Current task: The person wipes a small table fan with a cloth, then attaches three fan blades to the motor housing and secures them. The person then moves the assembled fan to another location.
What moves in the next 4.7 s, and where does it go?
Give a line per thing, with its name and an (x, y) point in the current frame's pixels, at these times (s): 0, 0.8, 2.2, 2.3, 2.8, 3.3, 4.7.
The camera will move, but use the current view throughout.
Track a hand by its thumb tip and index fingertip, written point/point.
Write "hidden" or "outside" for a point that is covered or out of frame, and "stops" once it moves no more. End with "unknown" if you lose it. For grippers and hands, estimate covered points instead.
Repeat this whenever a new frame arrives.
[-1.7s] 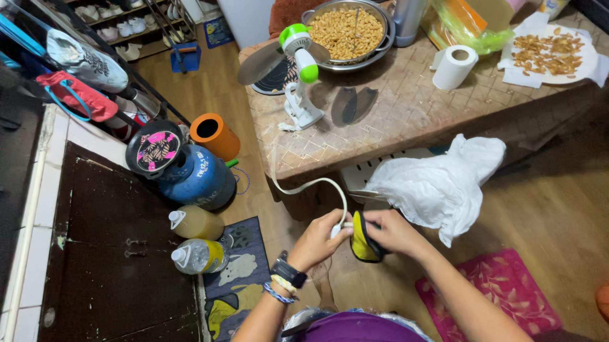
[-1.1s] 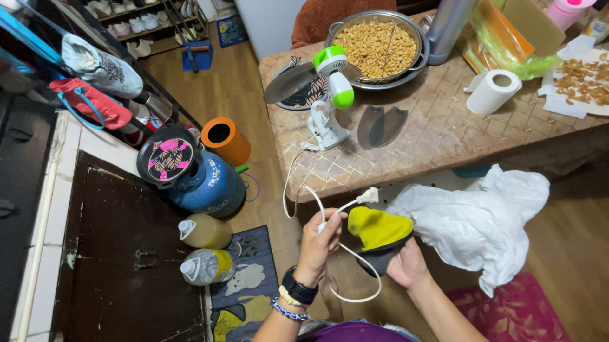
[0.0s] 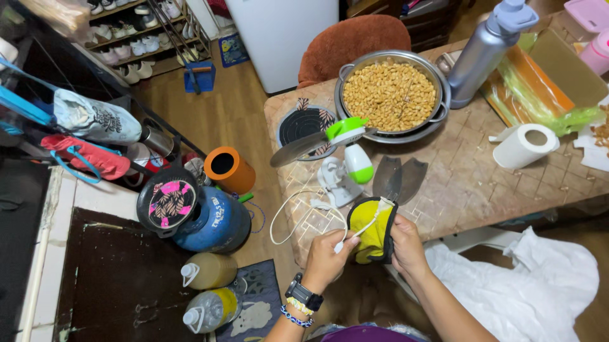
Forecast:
white power cord with plug: (343, 233) (318, 210) (358, 206) (359, 205) (345, 203) (325, 209) (349, 211)
yellow and gray cloth: (371, 230) (355, 218) (410, 223) (425, 220) (384, 216) (354, 234) (398, 230)
left hand: (356, 239)/(353, 236) (342, 220)/(336, 203) (387, 214)/(388, 205) (387, 210)/(390, 202) (372, 207)/(372, 198) (348, 224)/(344, 216) (373, 224)/(372, 220)
right hand: (384, 218)/(373, 213) (361, 223)/(354, 216) (414, 235)/(418, 221) (432, 209)/(432, 200) (390, 211)/(394, 204) (358, 230)/(366, 222) (400, 214)/(390, 208)

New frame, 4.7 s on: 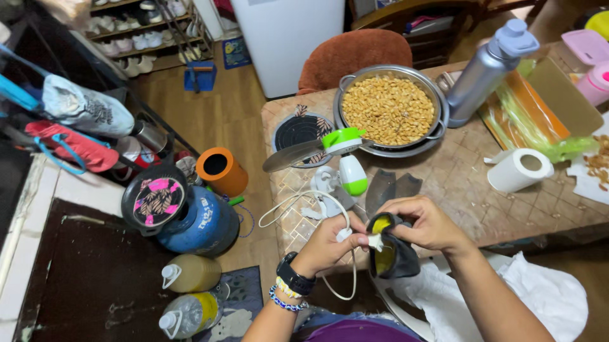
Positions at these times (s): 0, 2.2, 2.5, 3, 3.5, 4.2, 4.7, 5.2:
white power cord with plug: (344, 223) (314, 212) (306, 219) (302, 238) (313, 242) (339, 235) (325, 237) (325, 237)
yellow and gray cloth: (390, 247) (421, 209) stops
left hand: (367, 238)/(366, 235) (338, 214)/(339, 209) (323, 223)/(336, 219) (352, 226)/(364, 233) (279, 236)/(289, 235) (305, 202)/(312, 195) (352, 169)/(356, 175) (353, 172)/(355, 177)
right hand: (393, 231)/(384, 224) (406, 246)/(410, 219) (403, 249)/(398, 224) (357, 237)/(350, 227) (366, 244)/(369, 232) (363, 217)/(372, 203) (336, 195)/(362, 187) (336, 196)/(363, 190)

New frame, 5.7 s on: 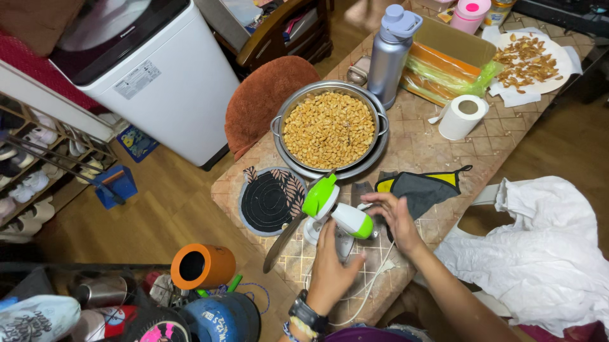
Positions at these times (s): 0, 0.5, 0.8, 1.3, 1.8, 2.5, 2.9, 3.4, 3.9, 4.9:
small white and green table fan: (343, 217) (341, 218) (347, 221) (348, 222) (344, 218) (346, 222) (327, 226) (309, 210) stops
yellow and gray cloth: (421, 191) (421, 191) (421, 191) (421, 191) (421, 191) (421, 191) (421, 191) (421, 191) (421, 202) (460, 168)
left hand: (361, 249)/(332, 221) (373, 249)/(330, 214) (370, 249)/(335, 214) (373, 245)/(335, 214) (246, 260)/(240, 253) (274, 233)/(274, 214) (262, 243)/(257, 229) (364, 305)/(371, 298) (397, 246)/(400, 236) (351, 288)/(354, 278)
right hand: (403, 199)/(369, 197) (381, 187)/(342, 202) (380, 194)/(346, 207) (377, 191)/(345, 207) (375, 215)/(371, 209) (350, 269)/(349, 238) (341, 271)/(337, 244) (362, 235)/(353, 228) (442, 188)/(439, 181) (401, 202)/(394, 198)

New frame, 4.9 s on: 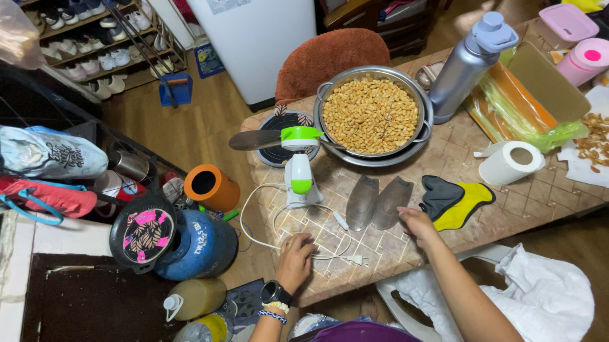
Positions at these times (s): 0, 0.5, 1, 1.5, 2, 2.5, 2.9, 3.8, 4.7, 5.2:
large white cloth: (528, 299) (528, 299) (517, 329) (509, 324) (527, 324) (519, 316) (509, 310) (499, 327) (514, 315) (514, 321)
translucent gray fan blade: (391, 202) (386, 219) (397, 227) (439, 237) (469, 255) (469, 232) (465, 252) (426, 220) (451, 255) (457, 243)
left hand: (308, 255)/(315, 248) (361, 225)/(367, 214) (387, 241)/(389, 228) (423, 250)/(427, 236) (451, 267)/(457, 251) (462, 250)/(458, 241) (468, 217)/(461, 203) (419, 172)/(433, 167) (464, 211)/(477, 207) (469, 202)/(483, 197)
right hand: (399, 213)/(396, 207) (410, 234)/(402, 221) (451, 307)/(461, 278) (503, 274)/(488, 270) (499, 240)/(491, 228) (463, 261)/(468, 246) (498, 256)/(474, 257) (460, 315)/(447, 310) (466, 237)/(461, 225) (466, 249)/(463, 238)

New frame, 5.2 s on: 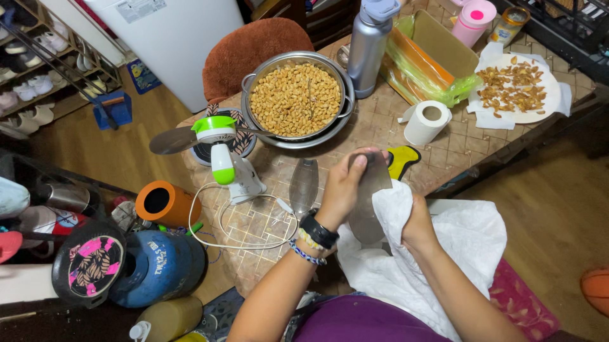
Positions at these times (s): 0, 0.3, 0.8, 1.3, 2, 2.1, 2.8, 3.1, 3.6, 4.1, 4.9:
large white cloth: (419, 252) (412, 253) (421, 239) (421, 252) (428, 239) (419, 244) (437, 209) (415, 235) (429, 228) (427, 252) (414, 244)
translucent gray fan blade: (368, 198) (348, 177) (420, 175) (398, 179) (372, 189) (382, 189) (373, 193) (363, 173) (366, 196) (375, 178) (344, 198)
left hand: (364, 157)/(377, 151) (323, 136)/(339, 128) (357, 176)/(358, 165) (359, 204)/(357, 200) (343, 214)/(341, 210) (351, 216)/(349, 211) (341, 216)/(337, 212) (347, 207)/(345, 207) (342, 225)/(340, 221) (353, 211)/(348, 210) (345, 207)/(342, 191)
right hand: (381, 202)/(378, 194) (378, 219)/(372, 209) (383, 192)/(377, 189) (364, 217)/(369, 205) (418, 178)/(406, 177) (394, 188)/(384, 188) (409, 175)/(405, 172) (362, 220)/(362, 211) (441, 166)/(430, 163) (366, 218)/(364, 212) (367, 221)/(360, 211)

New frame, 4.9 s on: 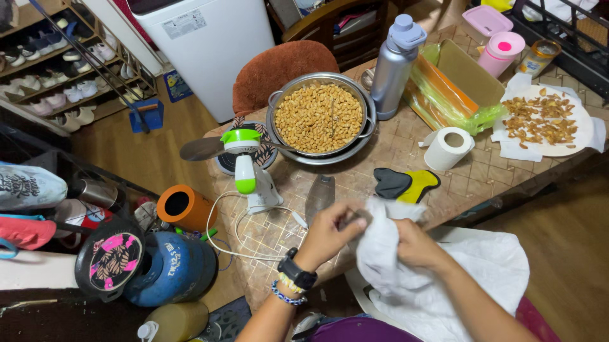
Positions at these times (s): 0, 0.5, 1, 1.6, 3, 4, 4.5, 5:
large white cloth: (428, 271) (433, 257) (430, 263) (430, 255) (414, 263) (420, 274) (424, 252) (427, 271)
translucent gray fan blade: (360, 217) (409, 197) (396, 197) (378, 259) (340, 222) (356, 199) (348, 219) (370, 220)
left hand: (360, 226)/(359, 209) (360, 259)/(361, 255) (389, 213)/(374, 196) (381, 224)/(382, 213) (317, 228)/(313, 209) (348, 228)/(338, 210) (335, 238)/(325, 234) (356, 248)/(346, 238)
right hand: (381, 242)/(375, 231) (423, 213)/(427, 195) (397, 230)/(403, 215) (428, 209)/(412, 201) (382, 225)/(378, 214) (360, 239)/(358, 224) (415, 202)/(409, 191) (380, 225)/(376, 212)

